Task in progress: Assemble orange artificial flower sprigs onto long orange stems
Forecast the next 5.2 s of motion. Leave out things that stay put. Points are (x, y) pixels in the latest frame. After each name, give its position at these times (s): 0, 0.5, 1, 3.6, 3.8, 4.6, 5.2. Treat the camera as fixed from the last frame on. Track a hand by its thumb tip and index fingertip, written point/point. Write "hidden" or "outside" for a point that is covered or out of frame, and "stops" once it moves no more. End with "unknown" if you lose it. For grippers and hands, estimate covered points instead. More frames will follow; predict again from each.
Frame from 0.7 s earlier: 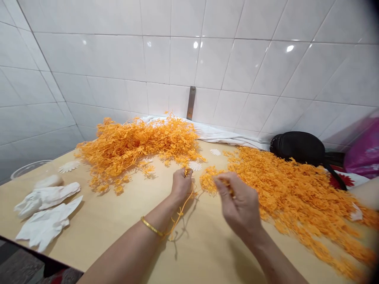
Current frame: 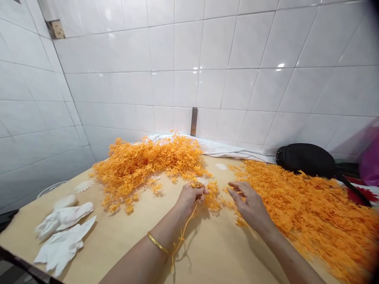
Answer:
long orange branched stem: (189, 216) (189, 223) (187, 222) (179, 217) (179, 217) (196, 221) (202, 225)
left hand: (207, 188)/(205, 187) (217, 201)/(215, 204) (213, 195)/(206, 200) (185, 177)/(186, 182) (184, 175)/(186, 182) (213, 193)/(205, 196) (201, 186)/(202, 186)
right hand: (231, 189)/(228, 184) (215, 196)/(211, 191) (238, 183)/(238, 192) unknown

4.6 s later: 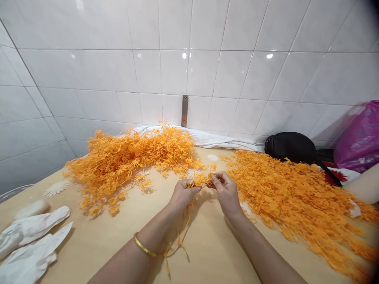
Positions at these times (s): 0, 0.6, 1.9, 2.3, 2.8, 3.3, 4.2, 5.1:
long orange branched stem: (188, 217) (194, 220) (196, 224) (196, 224) (193, 224) (193, 227) (192, 224) (190, 224)
left hand: (205, 186)/(198, 190) (193, 180)/(194, 180) (209, 188)/(205, 193) (209, 191)/(203, 194) (207, 192)/(200, 194) (206, 194)/(199, 197) (202, 191)/(193, 192) (204, 192)/(195, 194)

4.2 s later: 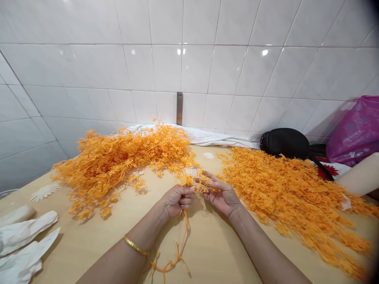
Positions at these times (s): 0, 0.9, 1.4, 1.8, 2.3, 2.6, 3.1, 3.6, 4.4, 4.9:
left hand: (196, 190)/(188, 191) (198, 191)/(190, 193) (205, 197)/(195, 195) (203, 193)/(200, 196) (196, 188)/(197, 191) (198, 189)/(197, 192) (198, 189)/(199, 193) (199, 194)/(202, 195) (195, 186)/(193, 188) (199, 184)/(198, 193)
right hand: (209, 184)/(204, 173) (238, 167)/(233, 172) (206, 184)/(207, 173) (218, 171)/(218, 181) (232, 165)/(233, 175) (207, 180)/(203, 179) (227, 167)/(225, 176) (229, 171)/(232, 168) (219, 176)/(216, 179) (200, 184)/(203, 182)

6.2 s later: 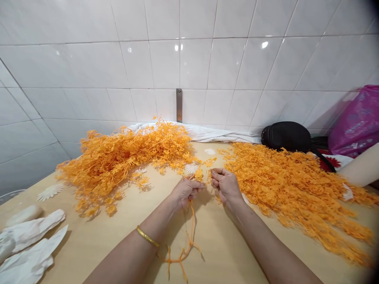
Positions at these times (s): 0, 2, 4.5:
long orange branched stem: (193, 221) (192, 220) (198, 215)
right hand: (210, 170)/(214, 172) (207, 171)/(207, 176) unknown

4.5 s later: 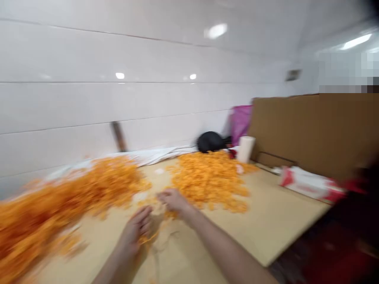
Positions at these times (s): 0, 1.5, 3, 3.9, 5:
long orange branched stem: (148, 238) (156, 240) (155, 245) (158, 245) (161, 243)
left hand: (156, 205)/(154, 211) (157, 201)/(155, 208) (156, 201)/(157, 208) (157, 201)/(155, 208) (161, 197)/(159, 207)

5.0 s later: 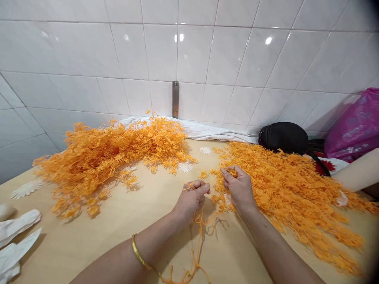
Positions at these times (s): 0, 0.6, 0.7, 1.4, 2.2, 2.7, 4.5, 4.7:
long orange branched stem: (200, 232) (194, 231) (195, 231) (189, 235) (179, 226) (170, 221) (187, 229) (187, 220)
small orange flower sprig: hidden hidden hidden (221, 201) (218, 177) (208, 182) (219, 193) (213, 186)
left hand: (212, 183)/(206, 193) (208, 187)/(212, 189) (209, 188)/(213, 192) (222, 200)/(220, 209) (200, 181)/(199, 186) (168, 156)/(164, 153) (210, 193)/(210, 195) (207, 187)/(204, 191)

